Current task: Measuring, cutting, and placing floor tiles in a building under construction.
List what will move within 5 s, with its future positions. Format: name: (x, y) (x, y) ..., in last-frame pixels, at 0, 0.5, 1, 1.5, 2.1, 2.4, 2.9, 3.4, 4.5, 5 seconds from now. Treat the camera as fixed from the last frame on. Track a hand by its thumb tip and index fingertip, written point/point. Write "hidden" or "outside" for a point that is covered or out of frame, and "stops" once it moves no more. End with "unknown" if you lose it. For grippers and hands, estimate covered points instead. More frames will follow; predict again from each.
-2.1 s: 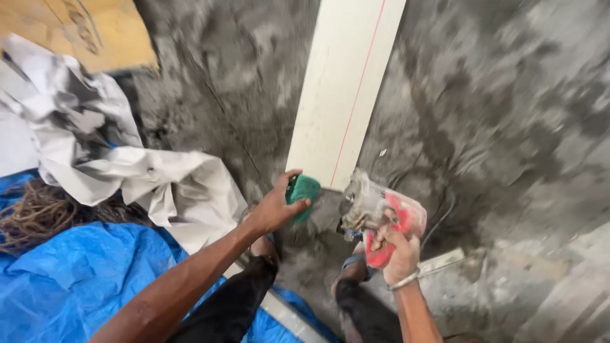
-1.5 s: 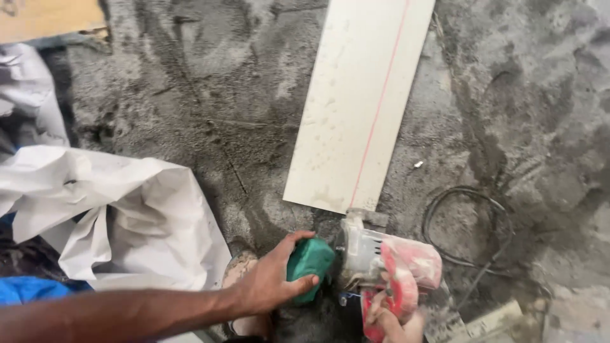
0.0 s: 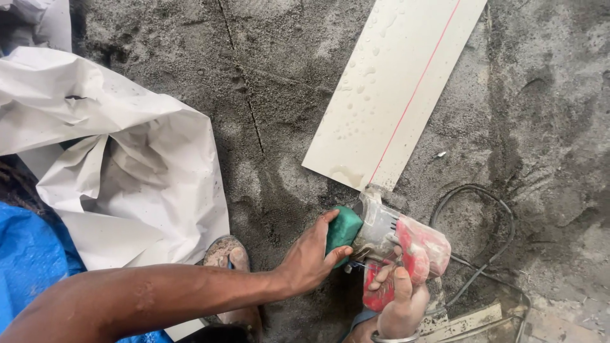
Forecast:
red and grey electric tile cutter: (400, 248) (399, 249) (397, 245) (394, 245) (397, 243) (397, 245) (397, 238) (401, 238) (420, 244) (542, 273)
green sponge: (343, 232) (346, 230) (347, 226) (349, 223) (351, 217) (351, 215) (351, 217) (353, 214) (322, 209) (431, 117)
left hand: (350, 248)/(332, 212) (356, 257)/(343, 217) (357, 250)/(344, 213) (359, 248)/(349, 209) (359, 246)/(345, 207) (359, 248)/(345, 209) (363, 245)/(347, 219) (364, 240)/(349, 217) (327, 225)/(320, 193) (420, 125)/(437, 112)
right hand: (402, 269)/(398, 248) (408, 271)/(399, 250) (414, 266)/(401, 241) (424, 268)/(403, 243) (433, 270)/(402, 242) (429, 266)/(401, 248) (426, 252)/(405, 234) (427, 252)/(401, 246) (453, 252)/(442, 236) (600, 277)/(573, 255)

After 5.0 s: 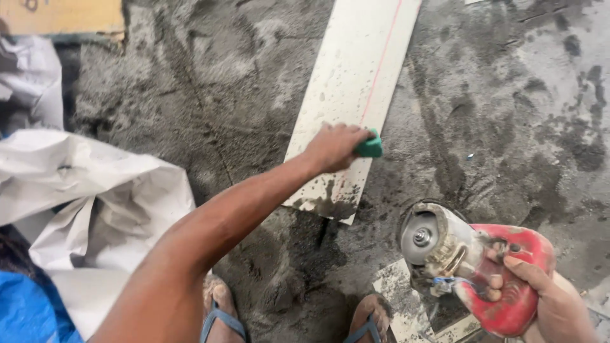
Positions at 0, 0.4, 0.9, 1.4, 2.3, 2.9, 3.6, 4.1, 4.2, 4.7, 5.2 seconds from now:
red and grey electric tile cutter: (475, 264) (515, 267) (471, 226) (394, 246) (366, 226) (367, 227) (362, 229) (360, 230) (360, 230) (363, 226) (364, 226)
green sponge: (369, 145) (377, 140) (333, 284) (322, 280) (313, 237) (323, 221) (326, 221) (327, 220) (328, 220) (326, 216) (330, 215)
left hand: (361, 152)/(374, 140) (362, 146)/(382, 137) (324, 295)/(336, 278) (314, 300)/(315, 271) (315, 255)/(302, 229) (332, 242)/(315, 217) (340, 245)/(323, 221) (338, 236)/(327, 224) (340, 235)/(326, 223) (342, 232)/(323, 219) (347, 230)/(327, 218)
right hand: (513, 259)/(496, 245) (552, 268)/(528, 246) (501, 220)/(484, 204) (413, 246)/(412, 228) (379, 235)/(385, 215) (377, 243)/(381, 227) (403, 229)/(372, 234) (400, 231)/(373, 228) (397, 231)/(377, 219) (400, 229)/(374, 231) (401, 228)/(376, 230)

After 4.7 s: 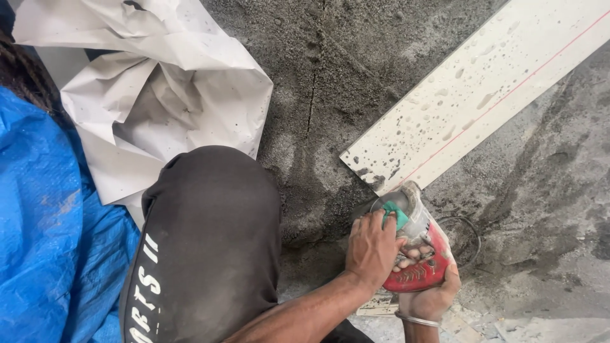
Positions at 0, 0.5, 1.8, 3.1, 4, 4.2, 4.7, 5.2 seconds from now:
red and grey electric tile cutter: (417, 238) (418, 238) (422, 237) (432, 232) (446, 229) (449, 227) (455, 224) (463, 221)
green sponge: (395, 216) (396, 215) (396, 215) (406, 208) (418, 203) (421, 202) (426, 197) (433, 195)
left hand: (406, 242)/(390, 216) (408, 240)/(390, 214) (397, 230)/(393, 217) (405, 224)/(404, 215) (426, 220)/(416, 212) (427, 218)/(418, 210) (433, 215)/(422, 205) (436, 208)/(429, 202)
right hand: (457, 265)/(426, 248) (458, 263)/(428, 248) (449, 263)/(423, 254) (453, 258)/(426, 247) (465, 250)/(437, 240) (469, 248)/(439, 239) (475, 244)/(446, 235) (486, 240)/(452, 230)

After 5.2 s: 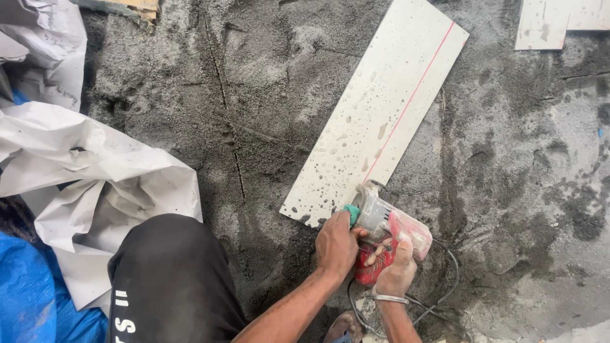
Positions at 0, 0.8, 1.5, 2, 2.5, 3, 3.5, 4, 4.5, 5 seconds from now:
red and grey electric tile cutter: (389, 232) (394, 224) (397, 216) (401, 212) (407, 207) (413, 203) (415, 199) (424, 198) (422, 192) (426, 185)
green sponge: (352, 215) (356, 208) (359, 200) (362, 197) (365, 193) (369, 190) (372, 185) (377, 185) (377, 181) (379, 174)
left hand: (358, 226)/(351, 223) (359, 220)/(355, 217) (358, 213)/(358, 209) (365, 208)/(360, 206) (379, 204)/(369, 201) (379, 198)/(371, 197) (384, 194)/(372, 190) (391, 193)/(378, 191) (389, 187)/(380, 190) (387, 184)/(383, 183)
right hand: (409, 243)/(386, 243) (413, 232)/(392, 234) (418, 225)/(396, 227) (420, 219)/(398, 221) (424, 216)/(400, 218) (427, 210)/(402, 215) (428, 205)/(405, 209) (423, 203)/(401, 204) (426, 200)/(406, 205) (431, 194)/(408, 200)

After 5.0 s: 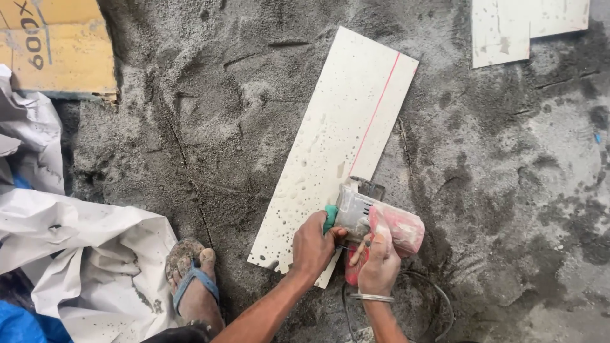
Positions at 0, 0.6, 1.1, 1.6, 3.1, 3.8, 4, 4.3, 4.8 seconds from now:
red and grey electric tile cutter: (377, 225) (378, 219) (380, 212) (382, 207) (388, 191) (392, 183) (392, 181) (393, 178) (396, 171)
green sponge: (330, 217) (332, 211) (334, 204) (336, 200) (342, 184) (345, 175) (346, 171) (348, 168) (350, 161)
left hand: (338, 226)/(335, 225) (339, 221)/(334, 218) (341, 214)/(338, 208) (345, 208)/(338, 204) (355, 191)/(346, 185) (356, 181)/(349, 180) (357, 178)/(351, 176) (359, 174)/(353, 175) (361, 167)/(356, 167)
right hand: (381, 235)/(363, 240) (385, 229)/(367, 234) (390, 222)/(371, 228) (391, 216)/(372, 222) (397, 197)/(378, 206) (402, 187)/(381, 196) (402, 184)/(382, 195) (403, 181)/(383, 191) (405, 172)/(386, 183)

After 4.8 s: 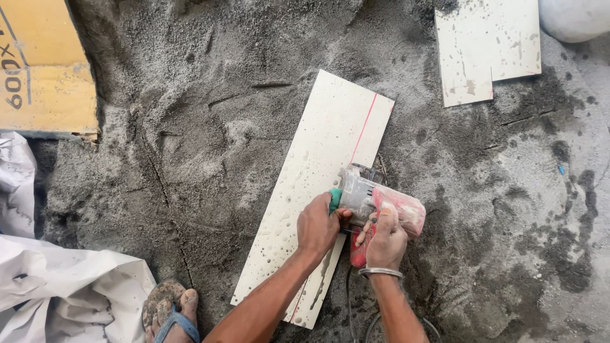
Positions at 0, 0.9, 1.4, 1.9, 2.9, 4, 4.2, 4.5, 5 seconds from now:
red and grey electric tile cutter: (379, 208) (383, 200) (380, 194) (376, 185) (388, 178) (392, 163) (393, 159) (393, 157) (395, 155)
green sponge: (335, 198) (338, 190) (337, 185) (335, 174) (345, 167) (350, 151) (351, 149) (351, 147) (354, 143)
left hand: (346, 205)/(341, 203) (348, 197)/(342, 190) (351, 192)/(345, 192) (337, 183)/(336, 182) (351, 175)/(352, 169) (359, 160)/(352, 158) (360, 157)/(354, 156) (362, 153)/(355, 154) (365, 149)/(357, 150)
right hand: (388, 209)/(370, 218) (391, 200)/(373, 209) (391, 196)/(374, 205) (402, 191)/(383, 198) (401, 185)/(382, 194) (408, 166)/(387, 177) (409, 162)/(388, 174) (411, 159)/(389, 171) (412, 155)/(391, 168)

